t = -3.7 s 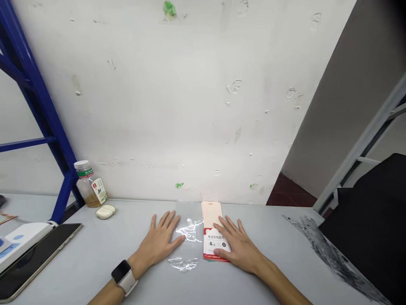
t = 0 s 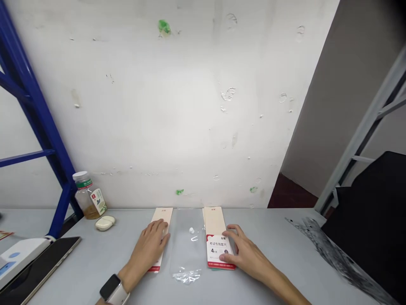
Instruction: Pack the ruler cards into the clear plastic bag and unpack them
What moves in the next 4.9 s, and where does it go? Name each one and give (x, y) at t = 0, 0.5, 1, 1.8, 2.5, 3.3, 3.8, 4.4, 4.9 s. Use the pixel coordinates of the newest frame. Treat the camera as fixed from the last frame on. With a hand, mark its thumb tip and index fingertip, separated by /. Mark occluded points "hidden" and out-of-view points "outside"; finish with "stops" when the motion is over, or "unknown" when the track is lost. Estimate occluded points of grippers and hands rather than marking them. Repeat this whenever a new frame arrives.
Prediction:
red and cream ruler card: (217, 237) (221, 237) (221, 239) (208, 256) (194, 260) (173, 241) (159, 239) (154, 240) (154, 240)
clear plastic bag: (188, 245) (188, 245) (186, 248) (185, 258) (192, 262) (172, 243) (158, 241) (153, 242) (153, 242)
clear plastic bag: hidden hidden hidden hidden hidden (190, 245) (190, 245) (190, 245) (184, 256)
left hand: (165, 233)/(169, 229) (174, 237)/(175, 228) (189, 244)/(193, 235) (195, 246)/(197, 254) (200, 254)/(204, 259) (167, 223)/(167, 220) (166, 229)/(168, 223) (183, 247)/(190, 234) (188, 245)/(191, 244)
right hand: (224, 256)/(223, 239) (229, 257)/(226, 241) (224, 237)/(224, 224) (214, 254)/(212, 240) (204, 267)/(204, 248) (217, 245)/(215, 236) (226, 246)/(223, 237) (230, 261)/(227, 238) (229, 236)/(228, 225)

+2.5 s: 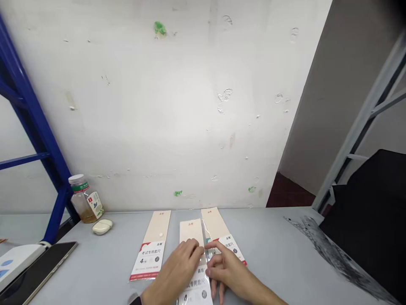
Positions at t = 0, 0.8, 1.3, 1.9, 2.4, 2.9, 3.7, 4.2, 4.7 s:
red and cream ruler card: (193, 263) (172, 243) (158, 242) (153, 243) stops
red and cream ruler card: (220, 235) (220, 235) (220, 235) (223, 238) (226, 240) (215, 259) (205, 263) (195, 266) (191, 264)
clear plastic bag: (192, 264) (172, 246) (157, 244) (152, 245) stops
clear plastic bag: hidden (190, 247) (190, 247) (190, 247) (183, 259) (184, 264) (182, 266) (189, 268) (190, 266)
left hand: (200, 256)/(204, 261) (166, 225)/(166, 223) (165, 231)/(168, 226) (183, 249)/(189, 236) (187, 247)/(190, 246) (189, 242)/(190, 244) (194, 248)/(196, 251) (199, 252)/(201, 252) (198, 249)/(202, 248)
right hand: (204, 269)/(204, 250) (217, 246)/(215, 237) (226, 247)/(223, 238) (230, 262)/(227, 239) (228, 236)/(228, 226) (220, 246)/(215, 236) (212, 255)/(212, 240) (205, 264)/(207, 246) (203, 269)/(201, 244)

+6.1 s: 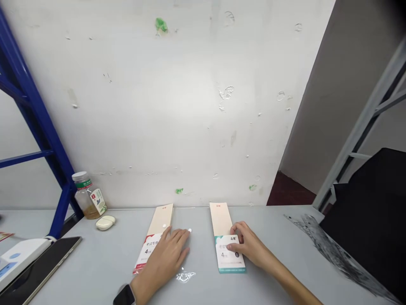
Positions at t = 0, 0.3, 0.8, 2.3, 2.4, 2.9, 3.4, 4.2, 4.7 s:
teal and cream ruler card: (225, 237) (226, 240) (215, 259) (201, 261) (200, 260) (202, 256) (187, 242) (163, 236) (197, 235)
clear plastic bag: (185, 244) (183, 258) (186, 261) (193, 267) (195, 262) (201, 257) (188, 243) (164, 239) (197, 238)
left hand: (186, 246)/(193, 234) (188, 244)/(192, 243) (191, 241)/(192, 246) (199, 253)/(202, 261) (199, 253)/(203, 261) (194, 244)/(193, 238) (186, 231)/(184, 227) (162, 224)/(159, 226) (193, 247)/(191, 234)
right hand: (231, 246)/(234, 240) (231, 244)/(234, 241) (217, 251)/(219, 236) (207, 253)/(202, 256) (206, 254)/(202, 258) (211, 246)/(208, 250) (214, 244)/(208, 244) (218, 240)/(213, 238) (217, 238)/(212, 227)

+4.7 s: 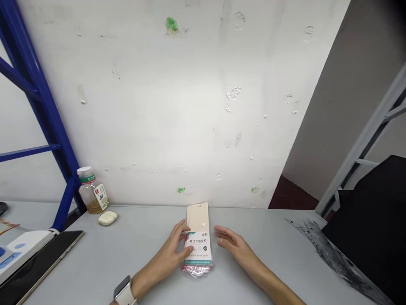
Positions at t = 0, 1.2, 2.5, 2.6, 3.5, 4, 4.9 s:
left hand: (194, 246)/(192, 233) (185, 242)/(184, 219) unknown
right hand: (219, 238)/(214, 227) (221, 236)/(221, 220) (221, 239)/(222, 222) unknown

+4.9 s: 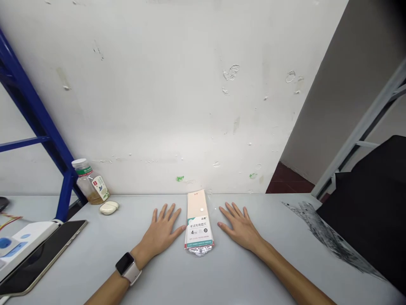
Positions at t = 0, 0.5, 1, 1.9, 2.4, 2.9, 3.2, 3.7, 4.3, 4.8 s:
red and cream ruler card: hidden hidden hidden (190, 225) (190, 225) (190, 225) (190, 225) (190, 225) (190, 225) (198, 218)
teal and cream ruler card: (199, 219) (199, 219) (198, 219) (204, 220) (212, 220) (212, 219) (224, 216) (227, 220) (224, 216) (224, 216)
clear plastic bag: (199, 222) (199, 222) (199, 222) (199, 223) (202, 224) (192, 223) (168, 227) (168, 227) stops

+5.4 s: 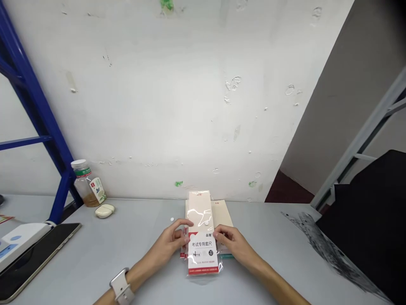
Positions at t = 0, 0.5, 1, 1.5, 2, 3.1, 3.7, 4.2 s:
red and cream ruler card: (187, 232) (187, 232) (187, 232) (187, 232) (187, 232) (195, 228) (196, 221) (202, 229)
red and cream ruler card: (202, 233) (208, 232) (227, 228) (225, 229) stops
clear plastic bag: (202, 236) (194, 235) (164, 239) (163, 234) stops
left hand: (193, 236)/(193, 228) (189, 235)/(193, 222) (164, 217)/(165, 215) (161, 220)/(163, 219) (170, 221)/(168, 221) (187, 239)/(188, 225) (189, 228)/(193, 226) (194, 232)/(190, 242)
right hand: (214, 231)/(215, 243) (217, 227)/(225, 239) (234, 219)/(245, 229) (230, 222)/(239, 232) (230, 221)/(235, 227) (206, 250)/(202, 229) (210, 241)/(206, 234) (211, 234)/(215, 242)

